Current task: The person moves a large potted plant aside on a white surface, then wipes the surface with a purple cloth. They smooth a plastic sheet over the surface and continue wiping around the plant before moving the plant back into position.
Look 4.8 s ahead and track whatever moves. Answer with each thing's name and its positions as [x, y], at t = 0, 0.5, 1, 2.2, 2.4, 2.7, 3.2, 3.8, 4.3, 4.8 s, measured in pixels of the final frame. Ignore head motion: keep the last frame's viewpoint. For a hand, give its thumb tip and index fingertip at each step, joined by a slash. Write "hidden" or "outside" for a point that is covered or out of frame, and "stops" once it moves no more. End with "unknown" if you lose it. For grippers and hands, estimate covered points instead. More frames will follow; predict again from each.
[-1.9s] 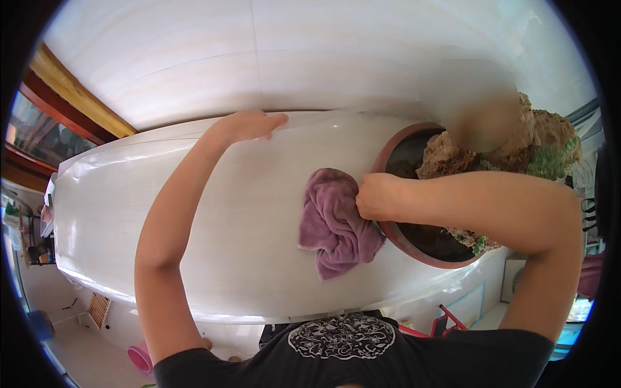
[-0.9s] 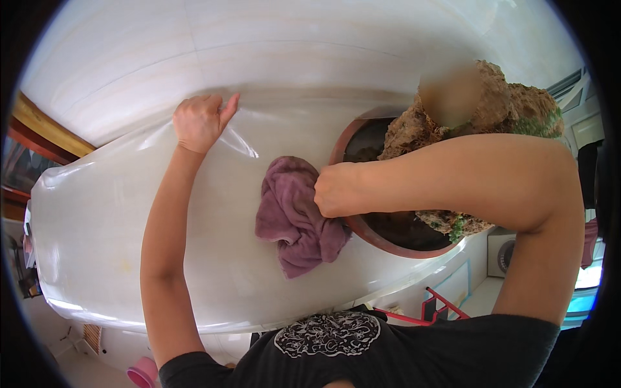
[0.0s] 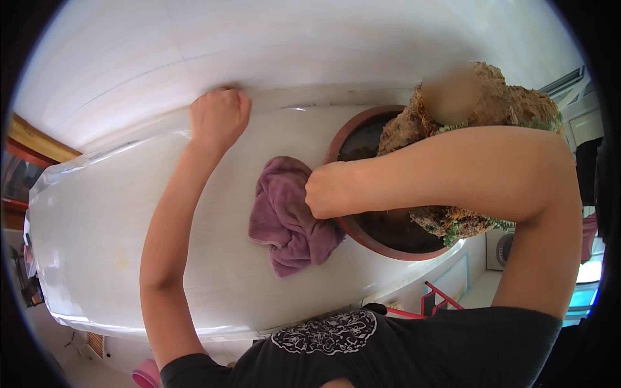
clear plastic sheet: [229, 213] [230, 210] [224, 217] [226, 221] [227, 221] [229, 219] [227, 217] [222, 215] [221, 226] [225, 224]
left hand: [241, 93]/[232, 111] [294, 92]/[270, 94] [294, 87]/[276, 85] [317, 96]/[282, 111] [319, 95]/[283, 103] [319, 93]/[285, 101] [317, 92]/[289, 97] [304, 75]/[283, 96] [305, 113]/[278, 130] [307, 96]/[278, 112]
right hand: [335, 201]/[337, 202] [327, 203]/[328, 203] [333, 205]/[334, 205] [335, 201]/[336, 201] [333, 203]/[333, 203] [329, 210]/[328, 209] [330, 216]/[329, 215] [329, 213]/[326, 214] [330, 211]/[330, 212] [330, 210]/[330, 210]

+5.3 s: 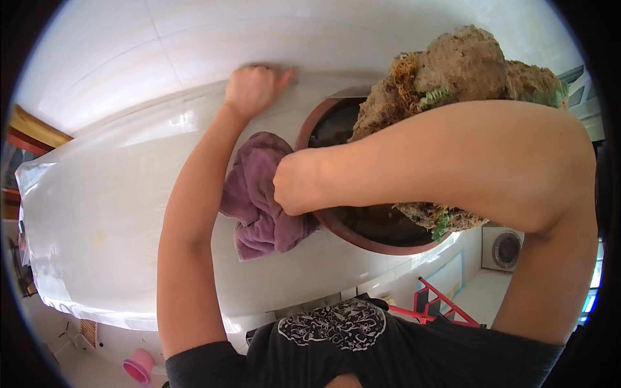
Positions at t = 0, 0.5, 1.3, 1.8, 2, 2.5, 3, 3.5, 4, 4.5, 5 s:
clear plastic sheet: [221, 228] [205, 224] [217, 223] [202, 180] [201, 164] [216, 154] stops
cream cabinet door: hidden hidden hidden hidden hidden [402, 312] [367, 219] [366, 218] [365, 221] [365, 221] hidden
left hand: [290, 73]/[261, 86] [284, 74]/[254, 91] [288, 71]/[259, 84] [281, 50]/[265, 57] [258, 91]/[245, 95] [294, 303]/[295, 299] [303, 328]/[302, 325] [289, 340]/[289, 337] [301, 334]/[301, 332] [302, 329]/[302, 324] [221, 316]/[219, 310]
right hand: [309, 195]/[311, 196] [302, 191]/[304, 190] [304, 190]/[305, 190] [312, 223]/[314, 218] [325, 272]/[325, 267] [414, 295]/[417, 293] [326, 243]/[320, 246] [322, 255]/[320, 256] [330, 273]/[328, 274] [347, 294]/[342, 292] [259, 207]/[253, 183]

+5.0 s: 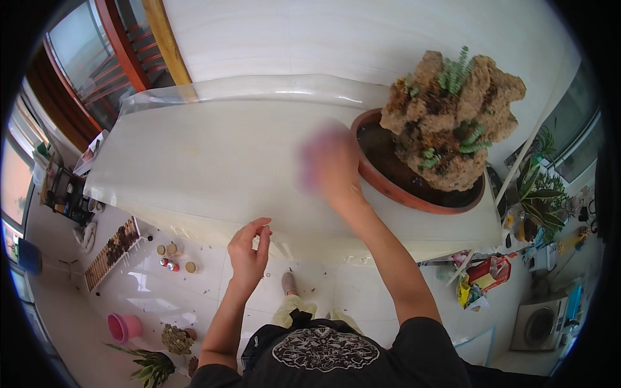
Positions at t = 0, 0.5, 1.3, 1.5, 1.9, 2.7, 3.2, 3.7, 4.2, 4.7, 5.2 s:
purple cloth: [322, 157] [258, 130] [266, 105] [292, 103] [289, 120] [313, 111] [303, 106] [231, 97] [374, 93] [382, 91] [350, 36]
clear plastic sheet: [277, 170] [277, 170] [277, 170] [277, 170] [261, 189] [267, 197] [265, 201] [263, 205] [276, 201] [279, 201] [286, 190]
left hand: [264, 230]/[266, 223] [203, 180]/[201, 173] [211, 185]/[199, 158] [211, 142]/[209, 121] [215, 96]/[218, 90] [211, 131]/[215, 127] [213, 136]/[215, 134] [211, 138]/[213, 136] [212, 136]/[215, 134] [212, 135]/[214, 131] [207, 105]/[213, 98]
right hand: [319, 172]/[320, 154] [275, 131]/[274, 114] [255, 116]/[258, 104] [297, 110]/[296, 105] [298, 115]/[303, 99] [318, 108]/[316, 104] [304, 98]/[307, 95] [241, 105]/[231, 105] [380, 107]/[382, 108] [394, 103]/[394, 101] [365, 41]/[359, 41]

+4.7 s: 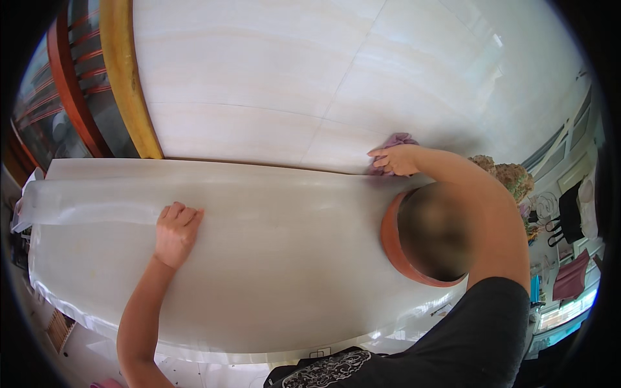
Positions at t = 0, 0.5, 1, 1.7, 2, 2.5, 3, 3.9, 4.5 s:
purple cloth: [392, 152] [418, 116] [347, 200] [339, 190] [311, 247] [370, 267] [158, 319] [332, 305] [477, 275]
clear plastic sheet: [252, 254] [259, 241] [229, 226] stops
left hand: [196, 217]/[200, 213] [185, 171]/[194, 160] [184, 264]/[174, 235] [159, 316]/[150, 298] [166, 323]/[162, 310] [165, 348]/[139, 342] [159, 370]/[135, 362] [308, 374]/[294, 358] [403, 304]/[386, 292]
right hand: [404, 168]/[403, 164] [434, 130]/[426, 126] [334, 205]/[353, 190] [332, 196]/[337, 177] [314, 269]/[307, 248] [365, 282]/[370, 263] [168, 338]/[152, 331] [325, 323]/[322, 312] [475, 280]/[483, 263]

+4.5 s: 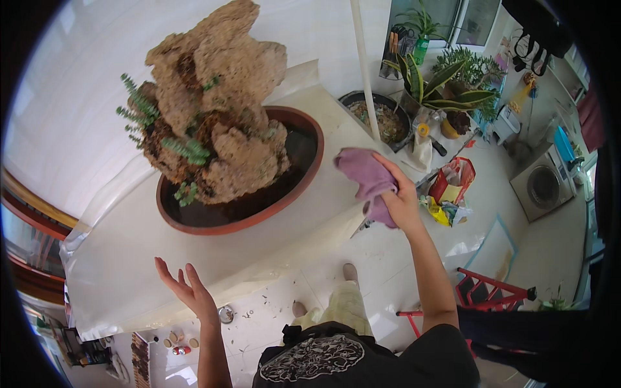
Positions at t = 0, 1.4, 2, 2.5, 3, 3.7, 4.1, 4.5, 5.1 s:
purple cloth: [371, 182] [277, 114] [278, 112] [281, 92] [240, 113] [321, 82] [256, 100] [295, 85] [333, 76]
left hand: [184, 267]/[157, 259] [200, 252]/[178, 258] [203, 256]/[179, 262] [202, 254]/[180, 260] [200, 252]/[175, 261] [202, 250]/[183, 249] [199, 247]/[180, 250] [203, 251]/[178, 257] [301, 196]/[297, 174]
right hand: [371, 191]/[369, 158] [271, 115]/[255, 110] [269, 118]/[259, 120] [288, 104]/[273, 95] [238, 123]/[229, 124] [320, 85]/[317, 83] [259, 109]/[249, 108] [299, 92]/[291, 89] [339, 59]/[329, 58]

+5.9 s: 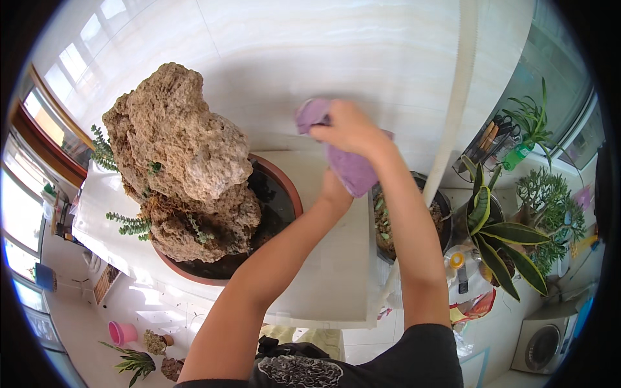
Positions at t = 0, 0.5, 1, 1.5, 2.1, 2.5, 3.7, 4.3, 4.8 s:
purple cloth: [342, 147] [303, 154] [363, 169] [335, 161] [361, 186] [354, 177] [341, 151] [352, 146] [339, 153]
clear plastic sheet: [322, 257] [326, 273] [324, 259] [327, 245] [328, 241] [322, 238] [317, 234] [309, 189] [309, 189]
left hand: [348, 160]/[357, 145] [352, 208]/[354, 187] [339, 186]/[325, 163] [312, 150]/[312, 146] [314, 137]/[315, 138] [315, 125]/[317, 124] [312, 132]/[313, 123] [339, 224]/[335, 191] [261, 304]/[276, 289]
right hand: [309, 133]/[310, 124] [300, 163]/[294, 156] [366, 168]/[364, 163] [329, 153]/[322, 150] [372, 173]/[372, 166] [348, 163]/[351, 152] [340, 141]/[337, 127] [358, 139]/[365, 124] [339, 157]/[348, 148]

